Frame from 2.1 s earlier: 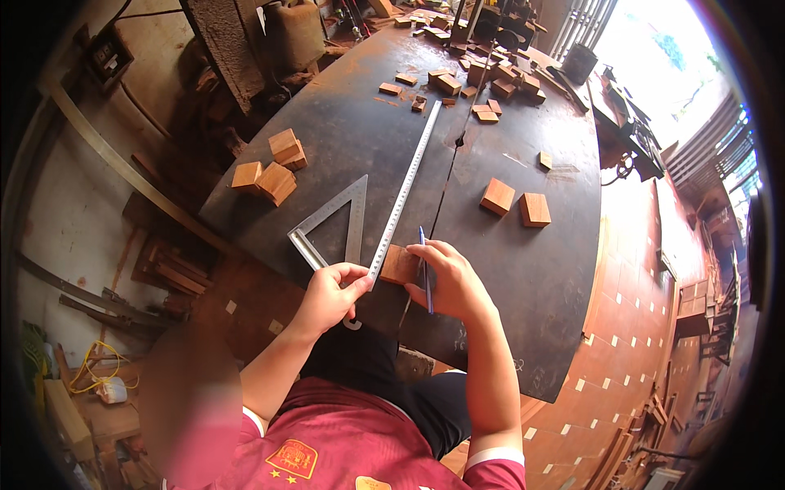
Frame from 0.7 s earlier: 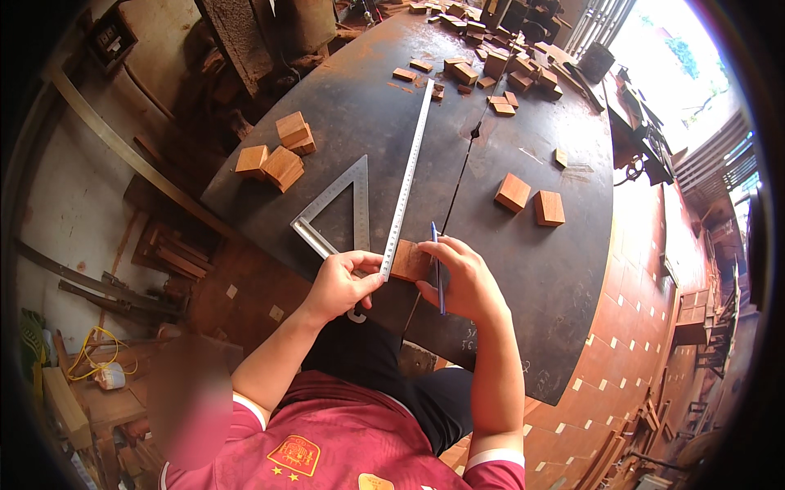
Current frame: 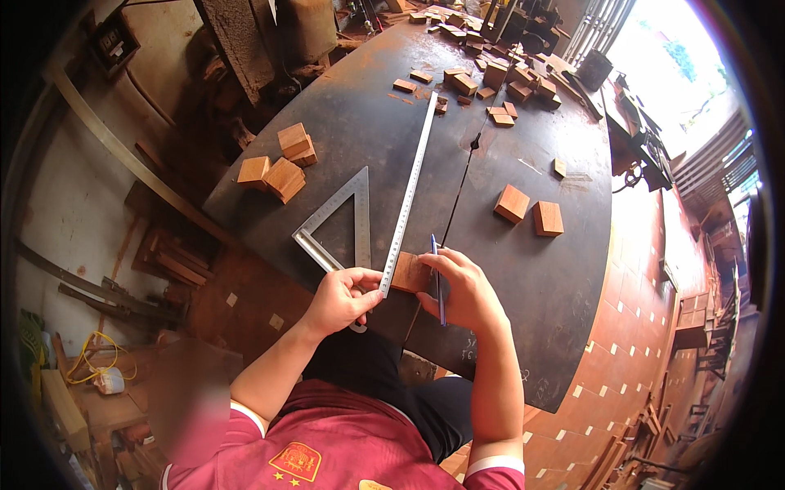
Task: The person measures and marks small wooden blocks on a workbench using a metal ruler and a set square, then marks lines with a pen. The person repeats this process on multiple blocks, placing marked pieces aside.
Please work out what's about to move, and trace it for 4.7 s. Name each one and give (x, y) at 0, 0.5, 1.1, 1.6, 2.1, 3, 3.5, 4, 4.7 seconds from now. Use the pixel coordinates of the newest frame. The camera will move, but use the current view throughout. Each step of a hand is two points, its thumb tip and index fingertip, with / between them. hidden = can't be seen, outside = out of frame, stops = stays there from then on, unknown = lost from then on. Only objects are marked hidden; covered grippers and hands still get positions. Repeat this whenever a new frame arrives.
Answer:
long steel ruler: (411, 187) (414, 181) (417, 182) (422, 186) (415, 190) (414, 191) (414, 191) (416, 191) (410, 159)
blue ballpoint pen: (438, 279) (438, 280) (438, 280) (439, 279) (438, 279) (459, 288) (441, 298) (437, 300) (436, 273)
left hand: (381, 293)/(385, 281) (377, 293)/(381, 279) (379, 293)/(381, 280) (380, 295)/(383, 279) (381, 297)/(383, 281) (382, 298)/(384, 281) (383, 300)/(386, 282) (383, 298)/(388, 280) (373, 237)/(365, 215)
right hand: (425, 296)/(424, 261) (426, 294)/(425, 260) (425, 295)/(425, 261) (425, 294)/(426, 260) (425, 294)/(425, 261) (424, 280)/(429, 262) (412, 288)/(423, 291) (410, 288)/(424, 293) (410, 291)/(421, 251)

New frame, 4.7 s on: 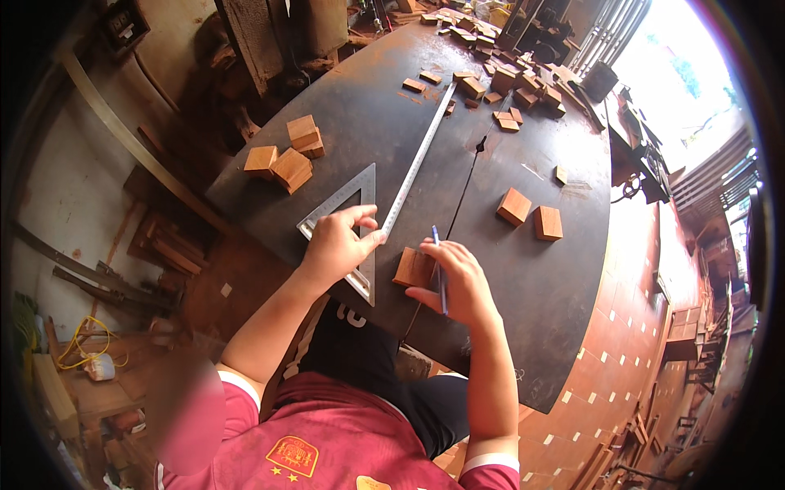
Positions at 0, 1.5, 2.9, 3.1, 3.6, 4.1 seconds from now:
metal triangular set square: (368, 230) (391, 266) (394, 277) stops
blue ballpoint pen: (439, 269) (461, 273) (451, 270) stops
left hand: (378, 231)/(372, 209) (337, 255)/(329, 256) stops
right hand: (412, 287)/(426, 247) (439, 257)/(440, 246) (429, 259)/(429, 259) stops

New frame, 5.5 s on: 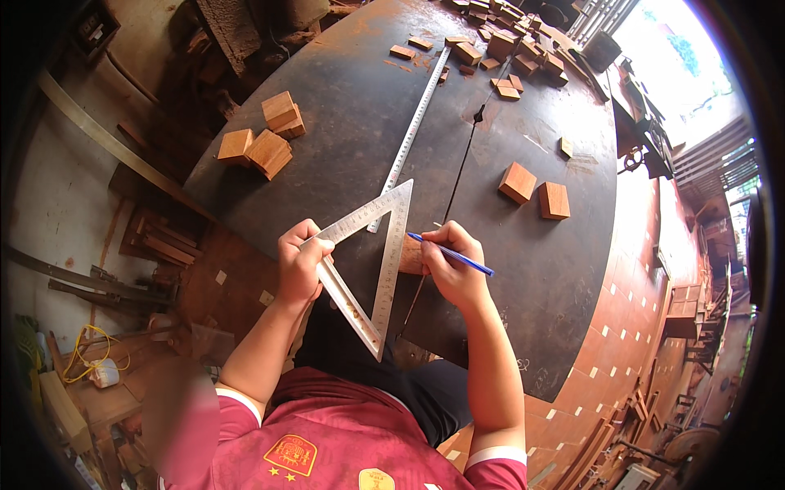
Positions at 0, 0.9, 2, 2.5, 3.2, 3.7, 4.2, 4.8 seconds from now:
metal triangular set square: (389, 267) (391, 266) (378, 271) (327, 236) (367, 212) stops
blue ballpoint pen: (450, 254) (447, 256) (497, 246) (447, 253) (481, 257) (486, 243) (474, 258) (497, 250)
small reddish wooden block: (412, 255) (412, 255) (412, 255) (412, 255) (430, 269) (417, 265) (426, 259) (426, 259)
left hand: (324, 240)/(316, 251) (329, 242)/(318, 254) (314, 236)/(301, 243) (269, 193)/(266, 203) (417, 297)/(420, 244) (405, 276)/(400, 233) (441, 268)/(444, 277) (366, 248)/(353, 224)
right hand: (424, 244)/(426, 245) (422, 244)/(425, 246) (475, 227)/(469, 232) (421, 271)/(436, 229) (448, 241)/(439, 252) (485, 214)/(453, 219) (451, 271)/(440, 253) (462, 244)/(458, 236)

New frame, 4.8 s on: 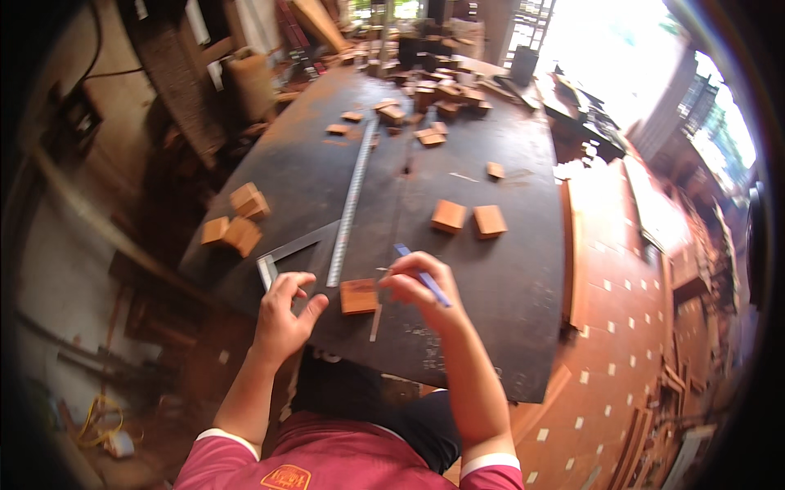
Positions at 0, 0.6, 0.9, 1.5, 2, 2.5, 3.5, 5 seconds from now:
blue ballpoint pen: (423, 274) (395, 284) stops
left hand: (319, 297)/(307, 280) (321, 276)/(309, 264) (336, 280)/(323, 275) (336, 289)/(331, 284) (344, 300)/(344, 289) stops
right hand: (390, 277)/(388, 272) (375, 309)/(374, 270) (370, 313)/(372, 270) (377, 307)/(371, 266) (379, 308)/(370, 269) stops

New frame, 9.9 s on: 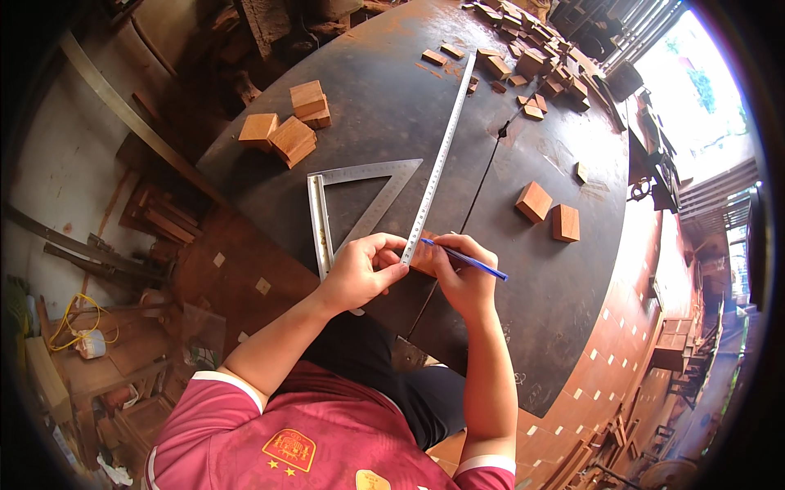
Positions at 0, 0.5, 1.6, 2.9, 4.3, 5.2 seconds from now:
long steel ruler: (443, 154) (444, 157) (418, 97) stops
metal triangular set square: (373, 214) (373, 214) (365, 220) (400, 262) (407, 265) (407, 265)
blue ballpoint pen: (464, 257) (470, 256) (456, 261) (481, 266) (468, 269) (462, 270)
left hand: (407, 268)/(408, 247) (406, 267)/(407, 246) (330, 191)/(312, 163) (333, 225)/(339, 233) (341, 224)/(346, 237) (342, 225)/(347, 241)
right hand: (435, 246)/(436, 242) (440, 244)/(440, 242) (424, 287)/(445, 234) (458, 244)/(460, 232) (446, 254)/(447, 248) (437, 254)/(440, 256)

